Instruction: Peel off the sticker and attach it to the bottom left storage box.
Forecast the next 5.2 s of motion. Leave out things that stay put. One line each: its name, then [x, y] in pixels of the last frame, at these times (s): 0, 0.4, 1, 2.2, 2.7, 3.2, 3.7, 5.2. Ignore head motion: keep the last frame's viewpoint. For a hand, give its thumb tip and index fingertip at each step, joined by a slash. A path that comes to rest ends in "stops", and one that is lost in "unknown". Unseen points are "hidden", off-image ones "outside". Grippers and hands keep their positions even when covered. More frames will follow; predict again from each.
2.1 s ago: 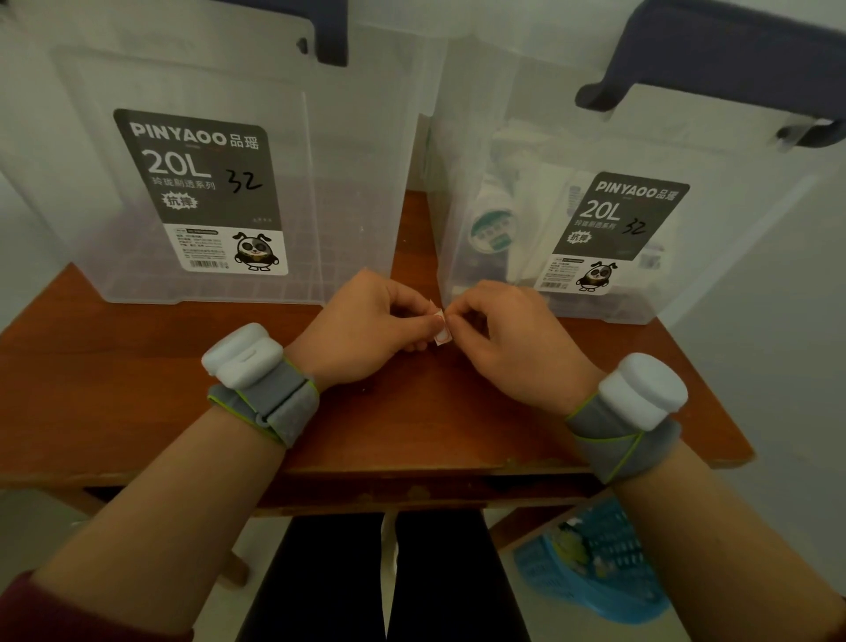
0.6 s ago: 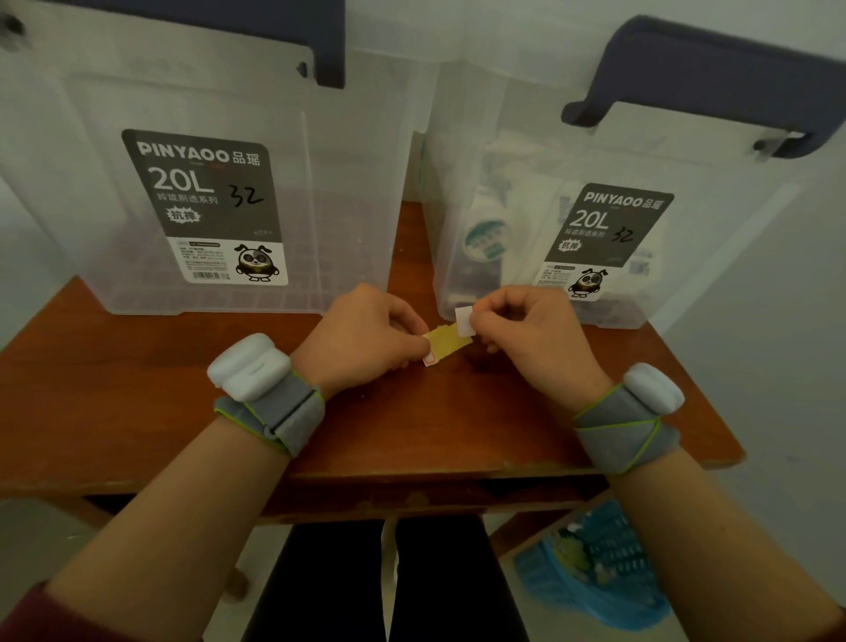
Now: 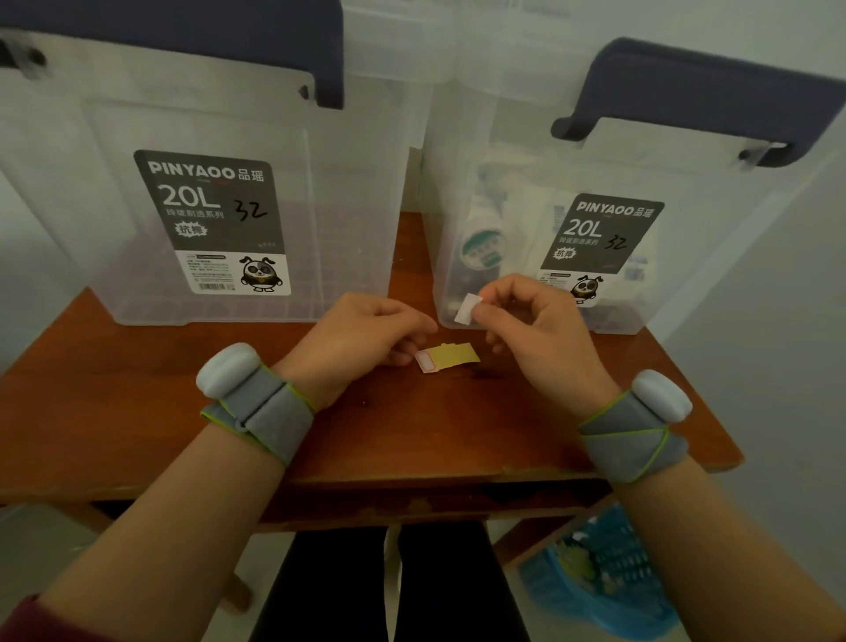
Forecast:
small white red-bordered sticker: [468, 308] [456, 311] [442, 311] [347, 276] stops
left hand: [431, 316]/[440, 327] [449, 306]/[456, 336] [430, 301]/[435, 316] [318, 272]/[324, 292] [327, 260]/[325, 291] [326, 259]/[323, 293] [326, 265]/[320, 289] [335, 267]/[324, 289]
right hand: [475, 306]/[474, 309] [468, 307]/[465, 301] [459, 307]/[453, 299] [360, 278]/[361, 285] [357, 272]/[360, 284] [359, 270]/[359, 276] [337, 259]/[390, 284] [357, 266]/[391, 275]

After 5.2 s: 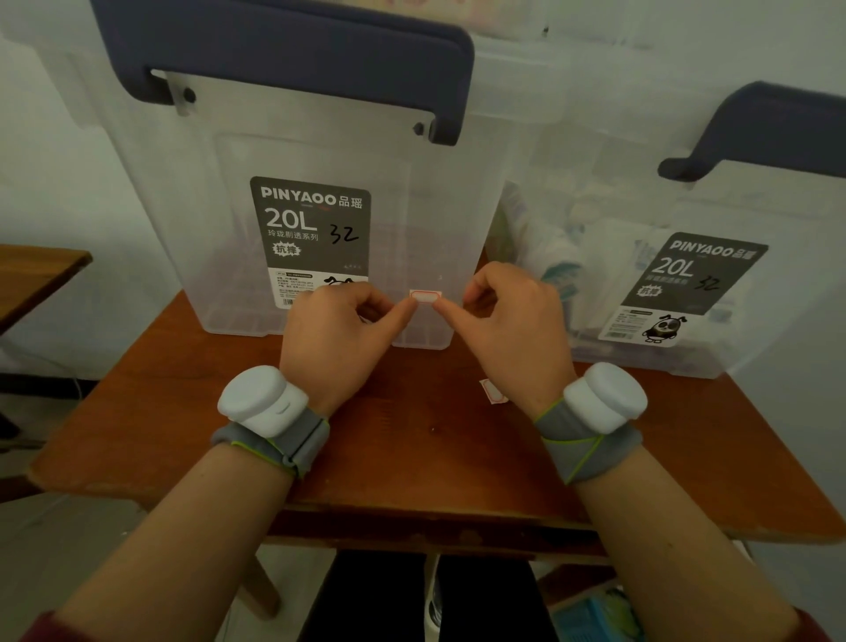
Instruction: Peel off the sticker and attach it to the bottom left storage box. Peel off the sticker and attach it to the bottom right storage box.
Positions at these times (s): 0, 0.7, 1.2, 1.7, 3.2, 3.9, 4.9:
small white red-bordered sticker: [492, 390] [492, 390] [491, 383] hidden [570, 343] [561, 345] hidden
yellow sticker backing paper: [498, 393] [498, 393] [510, 386] [509, 391] [541, 366] stops
left hand: [415, 292]/[400, 312] [481, 359]/[479, 351] [509, 392]/[485, 372] [514, 407]/[507, 373] [556, 342]/[565, 344] stops
right hand: [436, 293]/[468, 303] [510, 338]/[507, 334] [533, 376]/[517, 354] [526, 384]/[515, 362] [574, 348]/[570, 358] [567, 347]/[560, 354] [566, 345]/[563, 359]

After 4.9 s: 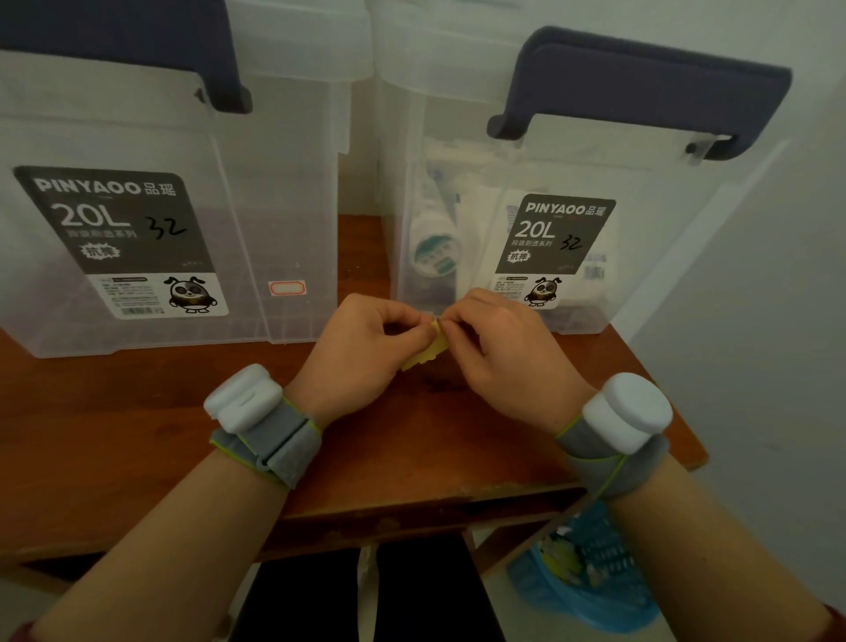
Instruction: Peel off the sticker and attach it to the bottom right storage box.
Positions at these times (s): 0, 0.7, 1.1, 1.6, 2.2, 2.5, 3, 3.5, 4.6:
yellow sticker backing paper: [430, 348] [431, 350] [431, 350] [429, 340] [423, 346] [423, 350] [423, 354] [424, 356] [428, 327]
right hand: [444, 321]/[446, 334] [445, 323]/[447, 335] [447, 323]/[448, 338] [451, 320]/[445, 326] [447, 316]/[457, 316] [445, 324]/[444, 331] [441, 324]/[444, 332] [446, 327]/[445, 338] [455, 316]/[451, 334]

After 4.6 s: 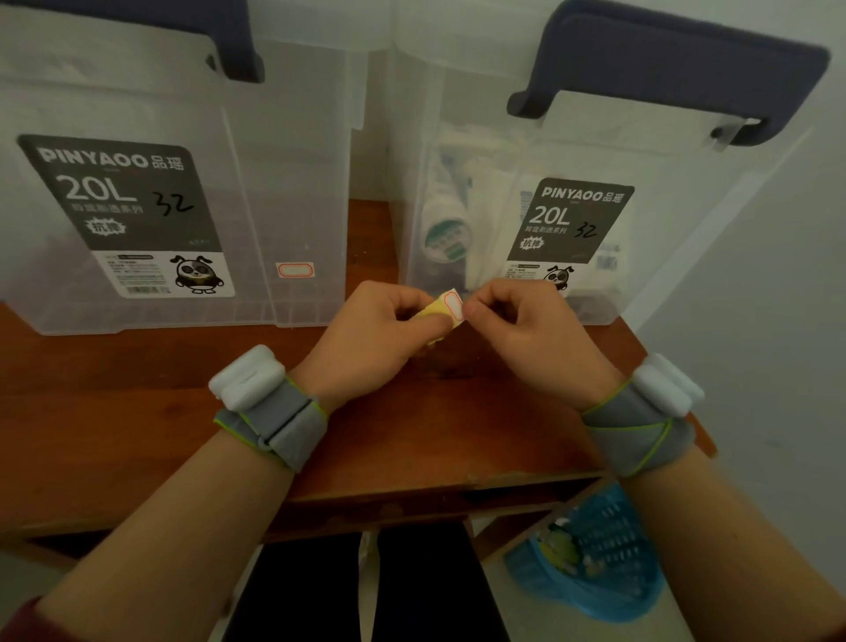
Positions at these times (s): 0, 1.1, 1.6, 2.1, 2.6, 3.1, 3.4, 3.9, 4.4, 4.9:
small white red-bordered sticker: [453, 304] hidden hidden [486, 310] [537, 291] [629, 270] [673, 267] [689, 219] [671, 224] [671, 225]
yellow sticker backing paper: [439, 312] [434, 314] [440, 318] [448, 365] [462, 347] stops
left hand: [450, 313]/[453, 324] [450, 311]/[455, 328] [455, 316]/[454, 334] [463, 346]/[436, 359] [525, 270]/[533, 303] [606, 266]/[617, 280] [661, 258]/[668, 271] [677, 211]/[652, 239] [676, 207]/[622, 255] [671, 212]/[626, 251]
right hand: [465, 303]/[460, 321] [460, 318]/[456, 326] [462, 319]/[460, 329] [505, 303]/[502, 313] [557, 281]/[556, 289] [669, 257]/[647, 281] [686, 267]/[674, 276] [700, 216]/[713, 215] [686, 221]/[686, 222] [692, 222]/[696, 226]

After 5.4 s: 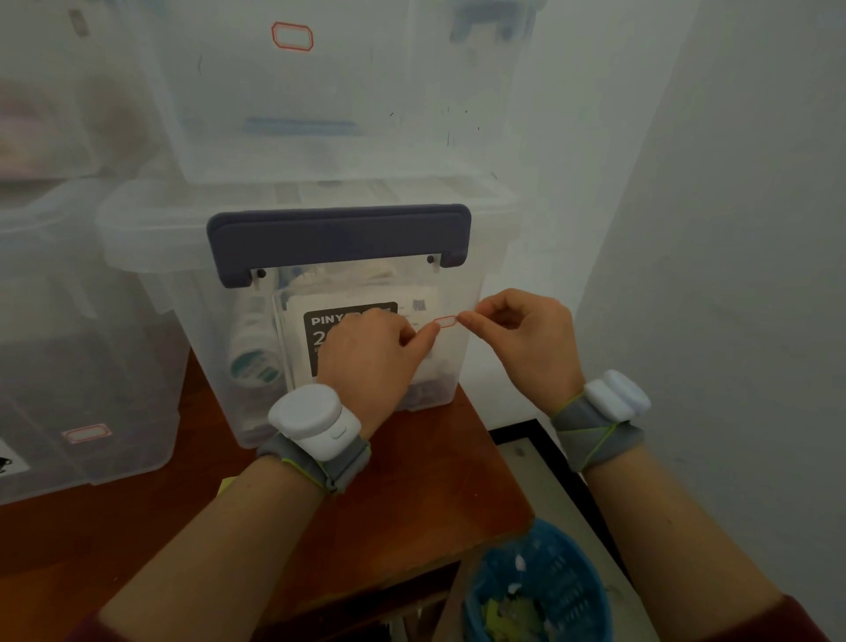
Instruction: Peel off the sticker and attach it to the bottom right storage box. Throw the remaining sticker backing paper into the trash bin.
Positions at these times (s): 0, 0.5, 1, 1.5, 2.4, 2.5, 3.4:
yellow sticker backing paper: [226, 484] [226, 484] [226, 484] [226, 484] [227, 501] [227, 500] [536, 463]
left hand: [439, 314]/[420, 346] [434, 313]/[416, 352] [435, 315]/[416, 347] [427, 325]/[414, 346] [244, 449]/[244, 450] [243, 451]/[246, 450] [518, 463]/[501, 422]
right hand: [459, 310]/[474, 314] [450, 315]/[474, 317] [455, 317]/[476, 319] [457, 324]/[473, 328] [255, 496]/[269, 466] [257, 494]/[271, 475] [548, 464]/[548, 474]

